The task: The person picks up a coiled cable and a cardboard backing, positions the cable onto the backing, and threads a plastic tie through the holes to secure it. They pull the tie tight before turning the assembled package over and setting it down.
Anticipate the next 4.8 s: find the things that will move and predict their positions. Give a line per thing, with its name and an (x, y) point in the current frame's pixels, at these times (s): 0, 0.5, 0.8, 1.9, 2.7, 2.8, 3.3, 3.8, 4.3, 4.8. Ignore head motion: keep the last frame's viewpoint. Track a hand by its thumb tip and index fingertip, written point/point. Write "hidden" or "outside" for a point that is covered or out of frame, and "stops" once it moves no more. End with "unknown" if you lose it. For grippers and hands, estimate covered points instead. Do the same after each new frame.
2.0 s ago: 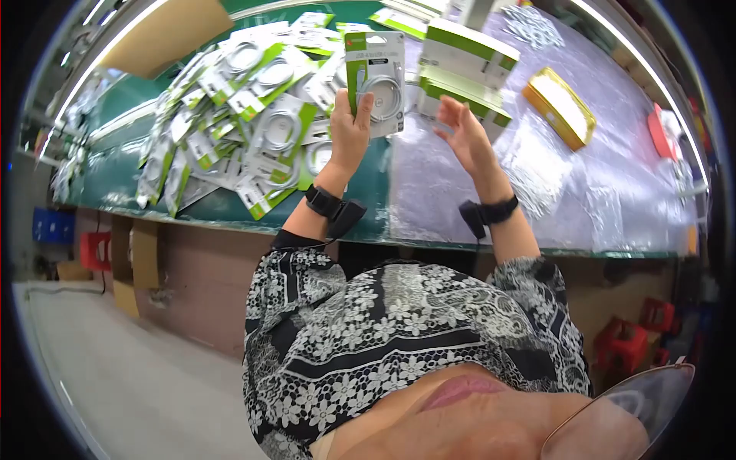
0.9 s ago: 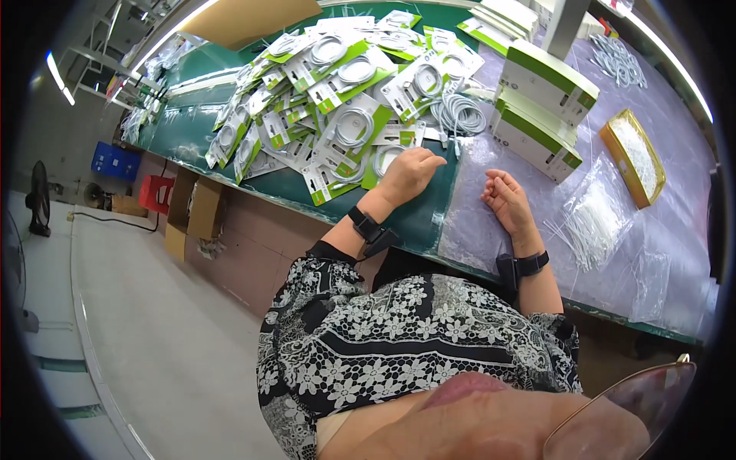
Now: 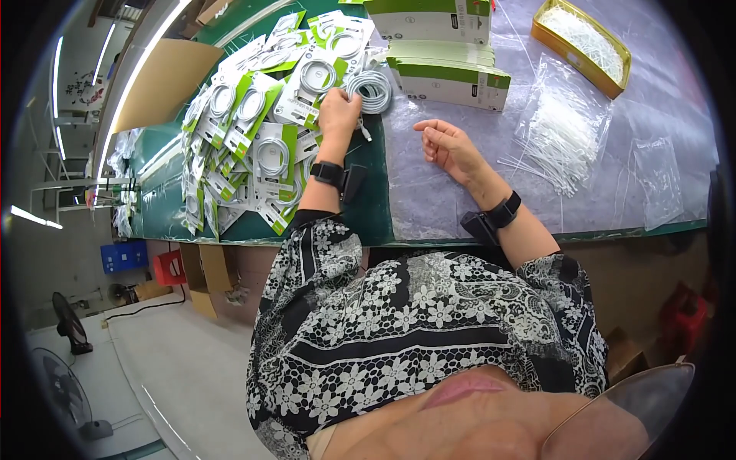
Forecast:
coiled white USB cable: (368, 91) (414, 120) (423, 127) (433, 152) (439, 153) (436, 149) (435, 152) (435, 157) (432, 150) (433, 150)
left hand: (357, 95)/(344, 100) (406, 152)/(408, 144) (400, 141)/(407, 131) (419, 153)/(434, 145) (418, 148)/(431, 149) (414, 146)/(427, 146) (410, 149)/(423, 146) (412, 152)/(426, 150) (408, 151)/(419, 146) (405, 151)/(414, 145)
right hand: (428, 129)/(416, 128) (430, 124)/(415, 116) (436, 157)/(423, 140) (462, 147)/(446, 151) (473, 149)/(462, 138) (471, 153)/(464, 141) (464, 163)/(459, 156) (465, 168)/(462, 169) (476, 161)/(467, 161) (469, 165)/(461, 168)

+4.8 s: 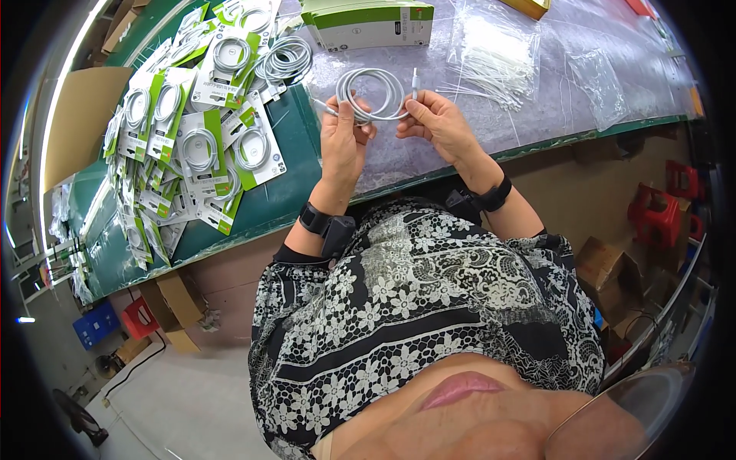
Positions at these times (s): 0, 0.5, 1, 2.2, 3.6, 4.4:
coiled white USB cable: (370, 94) (376, 97) (373, 100) (377, 107) (377, 97) (400, 127)
left hand: (340, 103)/(348, 95) (371, 112)/(370, 104) (370, 110)/(368, 109) (382, 123)/(387, 117) (373, 117)/(374, 116) (386, 138)/(398, 141)
right hand: (411, 102)/(403, 107) (413, 100)/(404, 103) (409, 108)/(400, 106) (405, 114)/(404, 109) (397, 109)/(386, 105) (401, 108)/(395, 97)

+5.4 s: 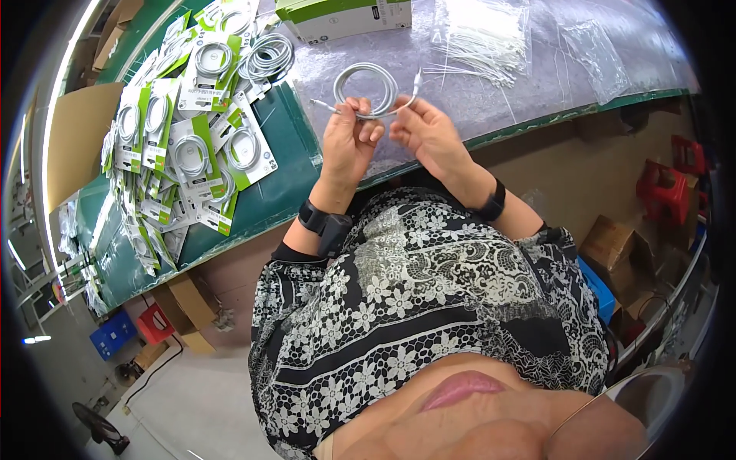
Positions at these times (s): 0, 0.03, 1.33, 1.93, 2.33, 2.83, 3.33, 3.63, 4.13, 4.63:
coiled white USB cable: (366, 91) (365, 91) (386, 104) (394, 109) (388, 103) (411, 55) (386, 57) (391, 34) (361, 54) (375, 63)
green-white cardboard backing card: (348, 18) (348, 18) (348, 18) (348, 18) (348, 18) (348, 18) (362, 6) (374, 34) (358, 50) (369, 65)
left hand: (337, 102)/(353, 107) (339, 102)/(356, 108) (361, 99)/(379, 104) (371, 99)/(372, 91) (372, 86)/(382, 86) (341, 18)/(325, 1) (331, 7)/outside (337, 38)/(340, 28) (355, 65)/(361, 63) (364, 78)/(376, 72)
right hand: (410, 108)/(397, 104) (410, 105)/(397, 103) (403, 94)/(398, 92) (410, 94)/(402, 86) (407, 87)/(400, 98) (432, 64)/(414, 59) (411, 63)/(396, 59) (412, 49)/(397, 47) (413, 65)/(400, 55) (408, 80)/(396, 65)

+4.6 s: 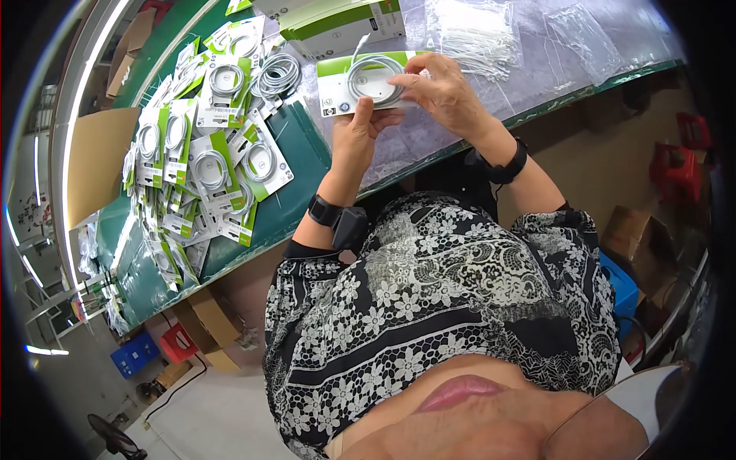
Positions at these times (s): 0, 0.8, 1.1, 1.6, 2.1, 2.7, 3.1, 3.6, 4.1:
coiled white USB cable: (376, 80) (354, 108) (346, 108) (341, 99) (338, 82) (339, 82) (343, 83) (347, 83) (354, 86)
green-white cardboard backing card: (373, 83) (361, 112) (356, 112) (355, 102) (360, 80) (367, 77) (369, 79) (374, 79) (380, 83)
white plastic zip tie: hidden hidden (439, 76) (429, 75) (393, 109) (389, 109) hidden hidden hidden
left hand: (367, 96)/(379, 89) (355, 124)/(357, 112) (348, 124)/(348, 114) (341, 115)/(344, 106) (336, 98)/(347, 92) (330, 100)/(349, 96) (335, 100)/(355, 96) (338, 102)/(355, 99) (344, 104)/(362, 100)
right hand: (409, 94)/(395, 81) (416, 100)/(414, 90) (455, 73)/(458, 71) (451, 81)/(447, 73) (409, 127)/(407, 124) (405, 111)/(404, 105) (399, 107)/(398, 101) stops

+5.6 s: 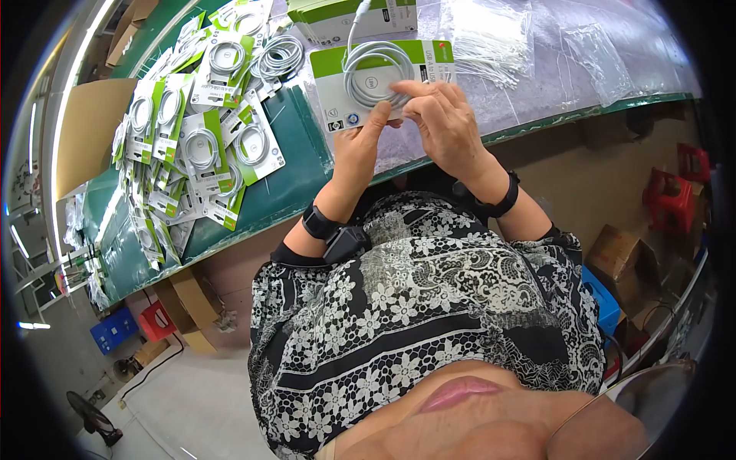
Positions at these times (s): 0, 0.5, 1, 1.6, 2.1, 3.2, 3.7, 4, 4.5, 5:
coiled white USB cable: (378, 75) (399, 81) (462, 116) (446, 109) (431, 103) (441, 98) (450, 106) (455, 104) (421, 94) (387, 86)
green-white cardboard backing card: (382, 85) (381, 84) (425, 112) (447, 151) (393, 113) (405, 111) (412, 116) (412, 117) (419, 119) (358, 83)
left hand: (384, 104)/(390, 97) (384, 115)/(373, 101) (403, 129)/(396, 112) (407, 139)/(410, 131) (398, 121)/(390, 105) (395, 123)/(380, 109) (399, 134)/(384, 118) (393, 131)/(388, 122) (396, 131)/(395, 125) (369, 114)/(346, 92)
right hand: (411, 113)/(413, 109) (409, 125)/(408, 123) (409, 145)/(400, 124) (412, 169)/(397, 124) (417, 150)/(413, 119) (417, 117)/(418, 100) (419, 128)/(417, 109) (419, 132)/(418, 114) (414, 124)/(417, 104) (411, 113)/(407, 103)

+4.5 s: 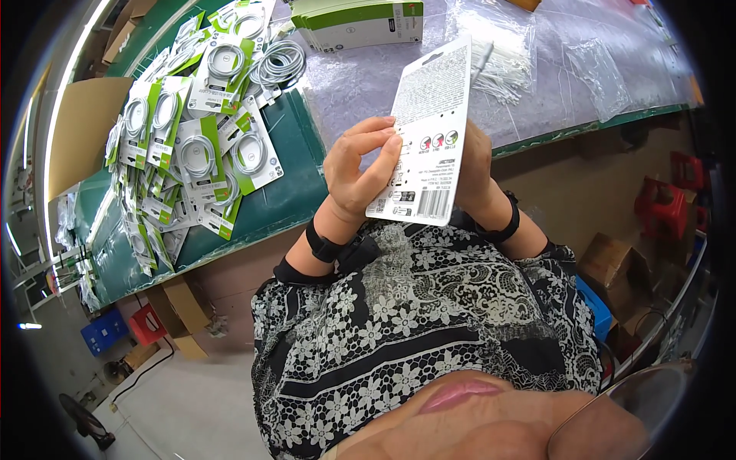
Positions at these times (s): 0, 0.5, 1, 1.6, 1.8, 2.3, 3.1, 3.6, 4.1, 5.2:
coiled white USB cable: (427, 109) (393, 100) (387, 97) (394, 102) (394, 102) (398, 104) (395, 108) (379, 100) (379, 94) (397, 111)
green-white cardboard backing card: (424, 135) (364, 96) (369, 91) (364, 98) (364, 99) (367, 100) (381, 102) (372, 99) (367, 88) (389, 112)
white plastic zip tie: hidden (395, 124) (389, 124) (390, 124) (389, 124) (388, 126) (385, 139) (375, 133) (371, 136) hidden
left hand: (401, 146)/(401, 141) (373, 128)/(351, 105) (371, 126)/(349, 97) (374, 132)/(351, 106) (375, 130)/(354, 109) (377, 130)/(359, 112) (373, 133)/(370, 118) (361, 130)/(358, 106) (337, 130)/(343, 103) (370, 133)/(375, 115)
right hand: (418, 139)/(423, 120) (417, 128)/(414, 119) (411, 126)/(408, 118) (408, 128)/(407, 120) (407, 129)/(406, 119) (401, 129)/(404, 121) (395, 130)/(391, 101) (388, 119)/(394, 90) (423, 86)/(398, 97) (410, 142)/(403, 130)

